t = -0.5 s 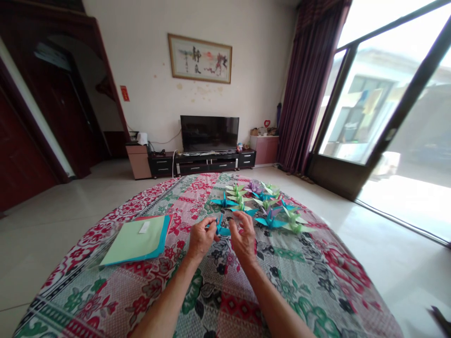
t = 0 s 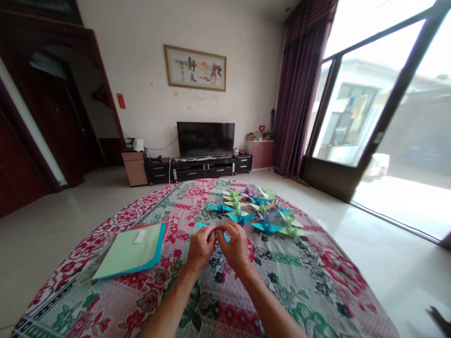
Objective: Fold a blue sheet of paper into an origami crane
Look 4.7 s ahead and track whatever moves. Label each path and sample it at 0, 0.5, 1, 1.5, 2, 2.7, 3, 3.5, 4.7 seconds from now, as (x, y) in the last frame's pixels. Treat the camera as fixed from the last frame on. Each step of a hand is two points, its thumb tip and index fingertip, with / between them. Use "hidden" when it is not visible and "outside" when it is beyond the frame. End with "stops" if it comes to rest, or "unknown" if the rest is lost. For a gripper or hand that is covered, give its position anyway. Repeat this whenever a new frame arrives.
left hand: (213, 231)/(218, 228) (216, 233)/(221, 227) (218, 231)/(221, 227) (216, 231)/(221, 227) (216, 227)/(219, 223) (215, 227)/(218, 224) (214, 227)/(216, 224) (214, 226)/(217, 224) (210, 227)/(211, 221)
right hand: (221, 231)/(217, 230) (224, 230)/(220, 230) (223, 231)/(218, 230) (224, 231)/(221, 231) (225, 231)/(219, 228) (223, 232)/(215, 227) (222, 234)/(214, 226) (222, 237)/(214, 224) (227, 232)/(227, 224)

